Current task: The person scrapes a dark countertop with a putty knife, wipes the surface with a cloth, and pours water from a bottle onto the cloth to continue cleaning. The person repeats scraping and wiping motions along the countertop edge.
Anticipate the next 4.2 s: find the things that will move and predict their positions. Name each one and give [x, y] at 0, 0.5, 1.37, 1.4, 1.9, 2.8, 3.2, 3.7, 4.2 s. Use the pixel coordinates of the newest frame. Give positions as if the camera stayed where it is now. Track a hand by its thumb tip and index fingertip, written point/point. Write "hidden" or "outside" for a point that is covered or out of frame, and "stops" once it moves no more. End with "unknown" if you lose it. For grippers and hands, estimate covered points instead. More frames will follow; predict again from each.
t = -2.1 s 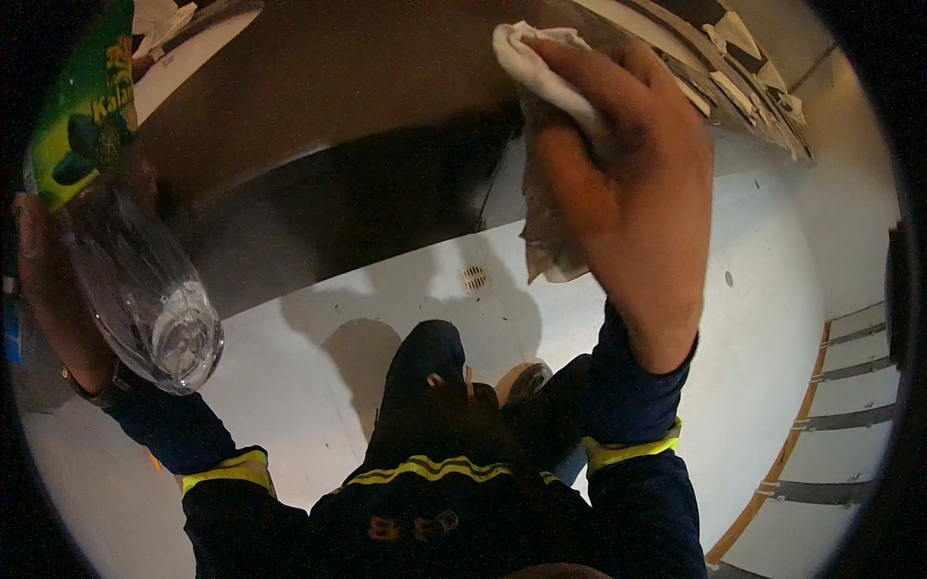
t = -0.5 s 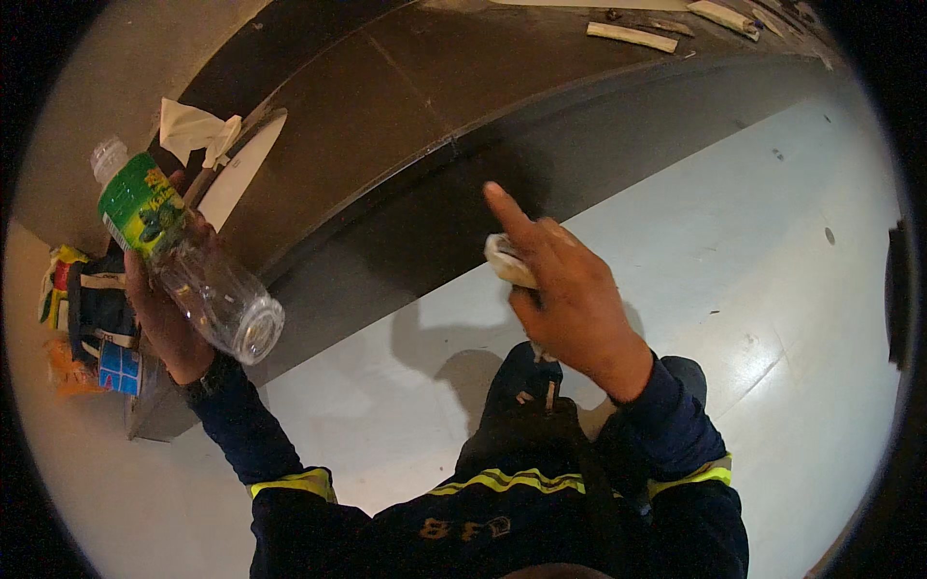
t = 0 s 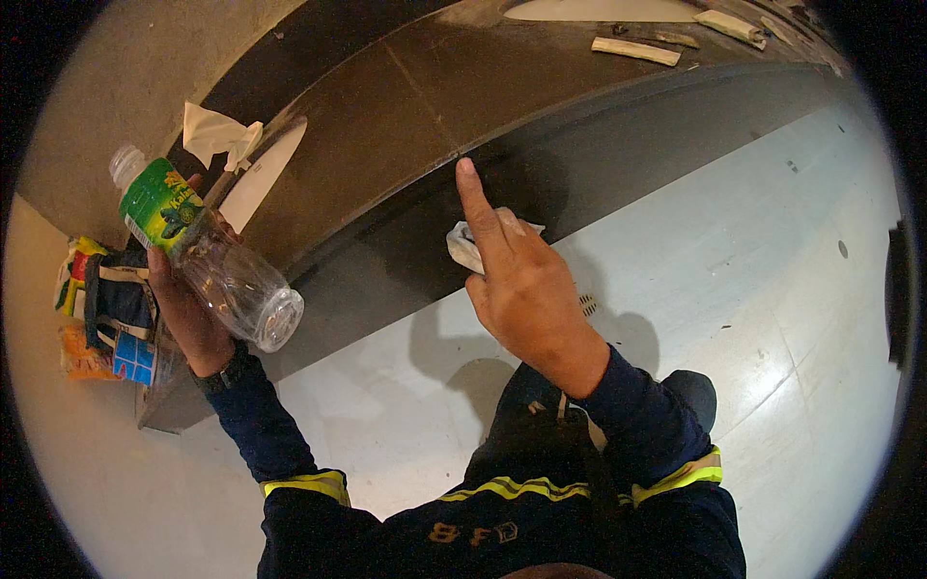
clear plastic bottle with green label: [203, 249] [196, 196] [307, 73] [307, 74] [329, 80] [331, 96] [332, 100] [345, 99] [329, 102]
stained white cloth: [469, 246] [469, 241] [509, 48] stops
metal putty knife: [675, 38] [675, 38] [664, 38] [663, 38] outside [488, 145] [475, 141] [501, 143] [495, 140]
left hand: [151, 245]/[186, 194] [152, 193]/[184, 155] [281, 62]/[293, 51] [281, 64]/[293, 52] [304, 42]/[311, 34] [292, 42]/[303, 36] stops
right hand: [479, 267]/[473, 168] [477, 245]/[443, 132] [675, 35]/[682, 31] [673, 35]/[680, 31] [710, 7]/[698, 11] [585, 173]/[555, 125] [571, 159]/[542, 111] [580, 164]/[553, 120] [579, 158]/[555, 116]

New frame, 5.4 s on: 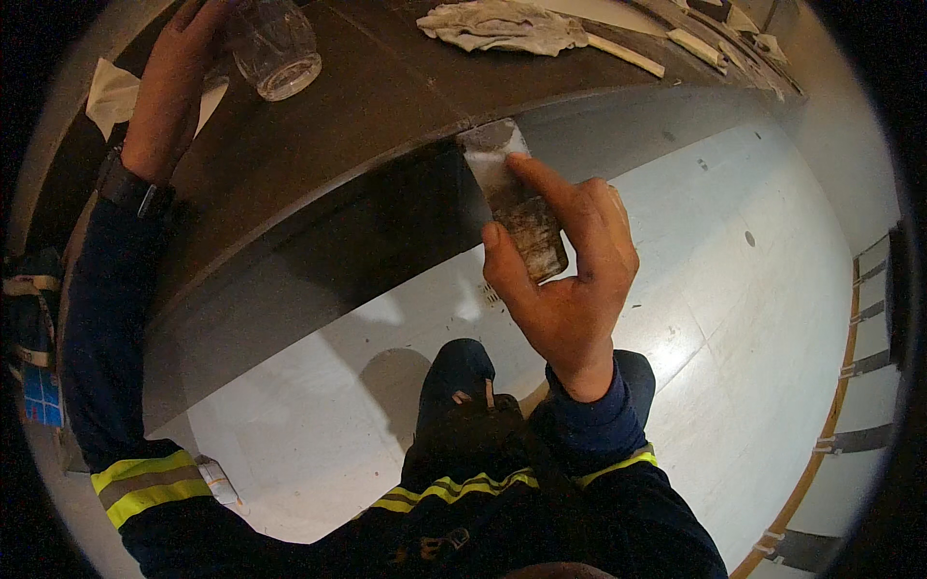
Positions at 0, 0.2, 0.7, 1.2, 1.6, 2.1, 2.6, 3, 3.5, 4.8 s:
clear plastic bottle with green label: [268, 36] [270, 38] [266, 41] [273, 48] [273, 57] [264, 56] [258, 26] [237, 6] stops
metal putty knife: [513, 200] [503, 197] [508, 214] [543, 194] [538, 190] [523, 202] [505, 212] [493, 217] [477, 214] [538, 189]
left hand: outside outside outside outside outside outside [227, 7]/outside outside stops
right hand: [502, 230]/[522, 167] [492, 228]/[512, 170] [499, 243]/[516, 183] [525, 216]/[549, 153] [506, 206]/[535, 149] [509, 225]/[522, 164] [484, 240]/[511, 176] [493, 247]/[507, 195] [515, 228]/[477, 203] [571, 205]/[551, 184]

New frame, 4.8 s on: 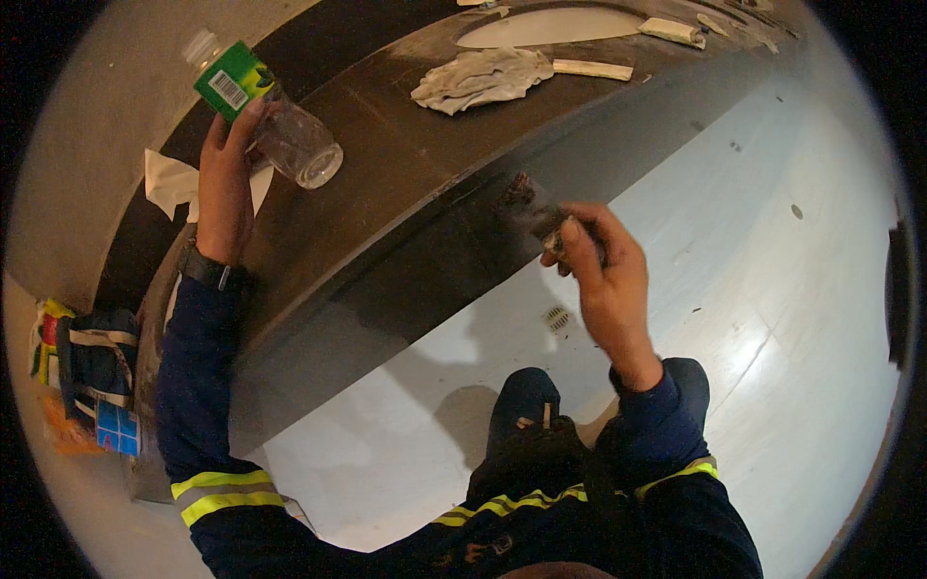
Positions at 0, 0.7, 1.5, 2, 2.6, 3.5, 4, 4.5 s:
clear plastic bottle with green label: [265, 111] [268, 110] [270, 120] [275, 123] [281, 121] [290, 123] [290, 127] [286, 146]
stained white cloth: [481, 80] [481, 80] [481, 80] [491, 47] [542, 82] [542, 82] [537, 36] [487, 207]
metal putty knife: [543, 217] [537, 184] hidden hidden hidden [633, 62] stops
right hand: [566, 225]/[551, 210] [578, 164]/[563, 164] [486, 59]/[496, 34] [495, 28]/[497, 18] [523, 38]/[526, 20] outside outside [494, 188]/[500, 169]

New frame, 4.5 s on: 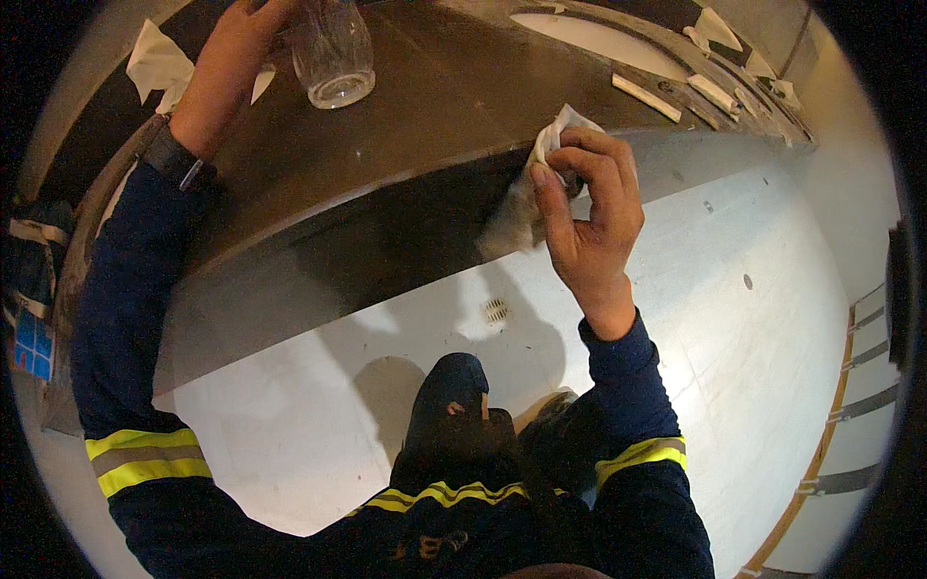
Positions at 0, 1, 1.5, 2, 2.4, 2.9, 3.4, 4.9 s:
clear plastic bottle with green label: [329, 41] [324, 100] [317, 90] [340, 85] [340, 60] [338, 49] [342, 59] [341, 58]
stained white cloth: [530, 185] [525, 167] [534, 178] [611, 182] [541, 218] [442, 228] [512, 227] [555, 222]
right hand: [540, 170]/[556, 155] [528, 169]/[518, 142] [540, 167]/[531, 141] [633, 157]/[638, 133] [560, 198]/[563, 163] [453, 202]/[446, 157] [542, 190]/[540, 151] [582, 165]/[579, 137]

